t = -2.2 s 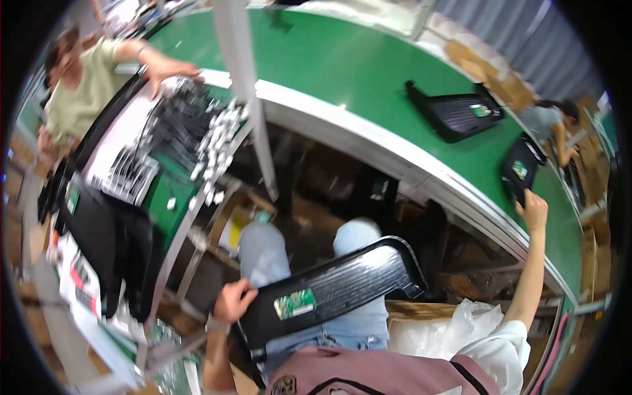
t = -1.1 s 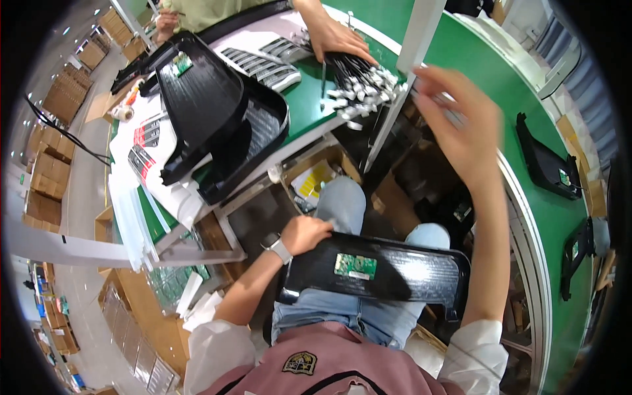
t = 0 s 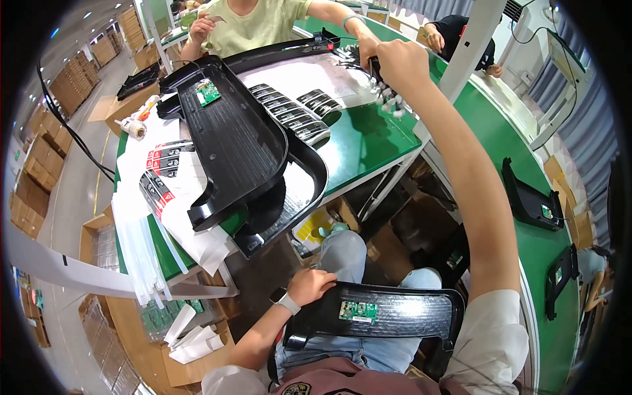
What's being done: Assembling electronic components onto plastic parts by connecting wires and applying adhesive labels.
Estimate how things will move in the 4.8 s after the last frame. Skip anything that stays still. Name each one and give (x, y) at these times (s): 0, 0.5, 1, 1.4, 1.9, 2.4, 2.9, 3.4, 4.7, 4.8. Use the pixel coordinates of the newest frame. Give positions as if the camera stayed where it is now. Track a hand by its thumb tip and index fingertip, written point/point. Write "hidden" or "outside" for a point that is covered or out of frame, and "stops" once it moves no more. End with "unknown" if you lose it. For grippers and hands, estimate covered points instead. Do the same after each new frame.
black plastic panel with circuit board: (375, 312) (376, 314) (384, 318) (404, 326) (451, 338) (451, 338) (451, 338) (451, 338) (408, 307) (407, 307)
thin black cable with white connectors: (373, 67) (359, 68) (420, 276) (408, 296) (363, 305) (382, 271) (334, 316) (308, 325) (300, 295) (300, 295)
left hand: (334, 285)/(334, 280) (336, 286)/(335, 280) (338, 251)/(355, 232) (396, 277)/(406, 285) (369, 304)/(383, 295) (385, 324)/(410, 304) (360, 329)/(381, 319) (343, 336)/(355, 325) (330, 307)/(337, 301) (330, 307)/(337, 302)
right hand: (382, 62)/(384, 61) (391, 61)/(399, 65) (447, 288)/(439, 284) (403, 323)/(408, 315) (362, 335)/(346, 321) (401, 330)/(404, 325) (389, 331)/(380, 340) (351, 336)/(357, 337) (365, 312)/(372, 309) (365, 313)/(372, 310)

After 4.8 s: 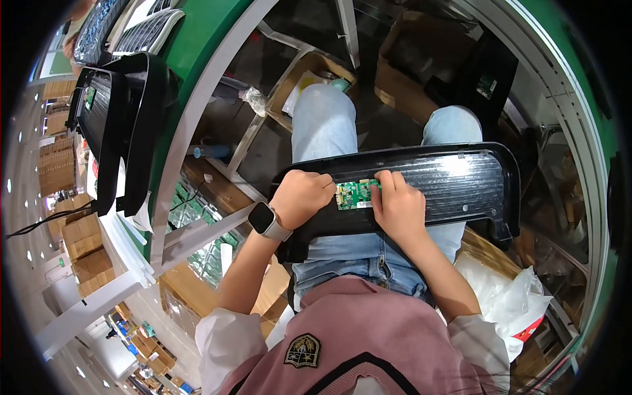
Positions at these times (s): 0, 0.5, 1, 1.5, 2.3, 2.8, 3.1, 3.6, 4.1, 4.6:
black plastic panel with circuit board: (397, 188) (404, 187) (380, 210) (364, 223) hidden hidden hidden hidden hidden hidden
black plastic panel with circuit board: hidden hidden hidden hidden hidden hidden hidden (528, 18) (429, 181) (370, 215)
thin black cable with white connectors: (281, 195) (253, 170) (253, 170) hidden hidden hidden hidden hidden hidden hidden
left hand: (325, 194)/(332, 184) (341, 175)/(342, 142) (303, 217)/(308, 198) (301, 216)/(308, 198) unknown
right hand: (375, 188)/(382, 182) (380, 195)/(383, 184) outside (402, 247)/(405, 206) (608, 256)/(608, 253) unknown

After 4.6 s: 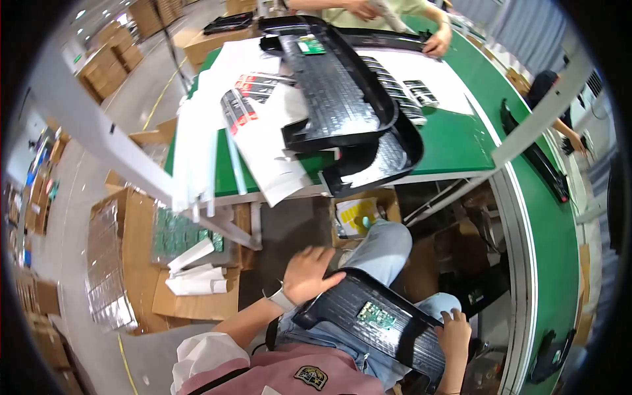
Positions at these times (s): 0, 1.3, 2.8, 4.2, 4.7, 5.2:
white backing sheet of warning labels: (259, 143) (311, 182) (358, 242) (234, 130) stops
red and black warning label: (243, 107) (334, 144) (367, 243) (413, 287) (421, 303) (471, 301)
left hand: (337, 267)/(335, 253) (311, 209)/(297, 143) (376, 285)/(384, 272) (420, 306)/(401, 297) (412, 306)/(406, 297) (365, 284)/(367, 271)
right hand: (439, 327)/(444, 313) (327, 209)/(339, 180) (395, 286)/(400, 274) (435, 316)/(452, 303) (454, 314)/(461, 315) (475, 328)/(482, 327)

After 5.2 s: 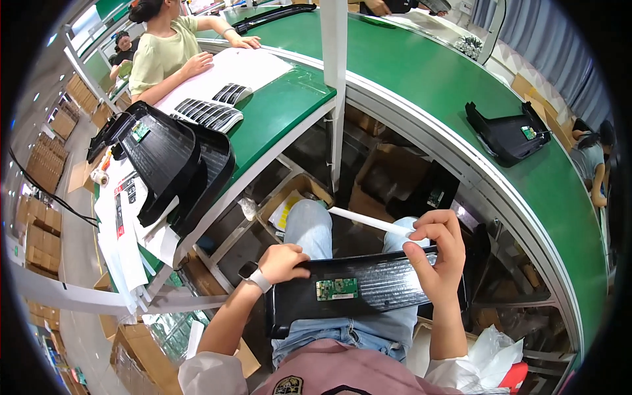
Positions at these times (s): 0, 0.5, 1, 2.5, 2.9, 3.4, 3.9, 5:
black plastic panel with circuit board: (363, 286) (363, 279) (351, 279) (349, 290) (349, 293) (352, 294) (364, 281) (361, 274)
red and black warning label: (375, 224) (368, 251) (329, 282) (312, 288) (310, 291) (310, 289) (305, 279) (312, 251)
left hand: (310, 271)/(305, 259) (307, 281)/(311, 254) (279, 260)/(288, 253) (285, 280)/(272, 285) (284, 283)/(262, 283) (285, 282)/(264, 284) (284, 268)/(268, 275) (271, 243)/(285, 240)
right hand: (407, 244)/(414, 238) (409, 262)/(415, 256) (370, 284)/(374, 280) (344, 290)/(350, 289) (343, 293)/(346, 291) (344, 293)/(348, 284) (332, 300)/(313, 277) (463, 263)/(458, 250)

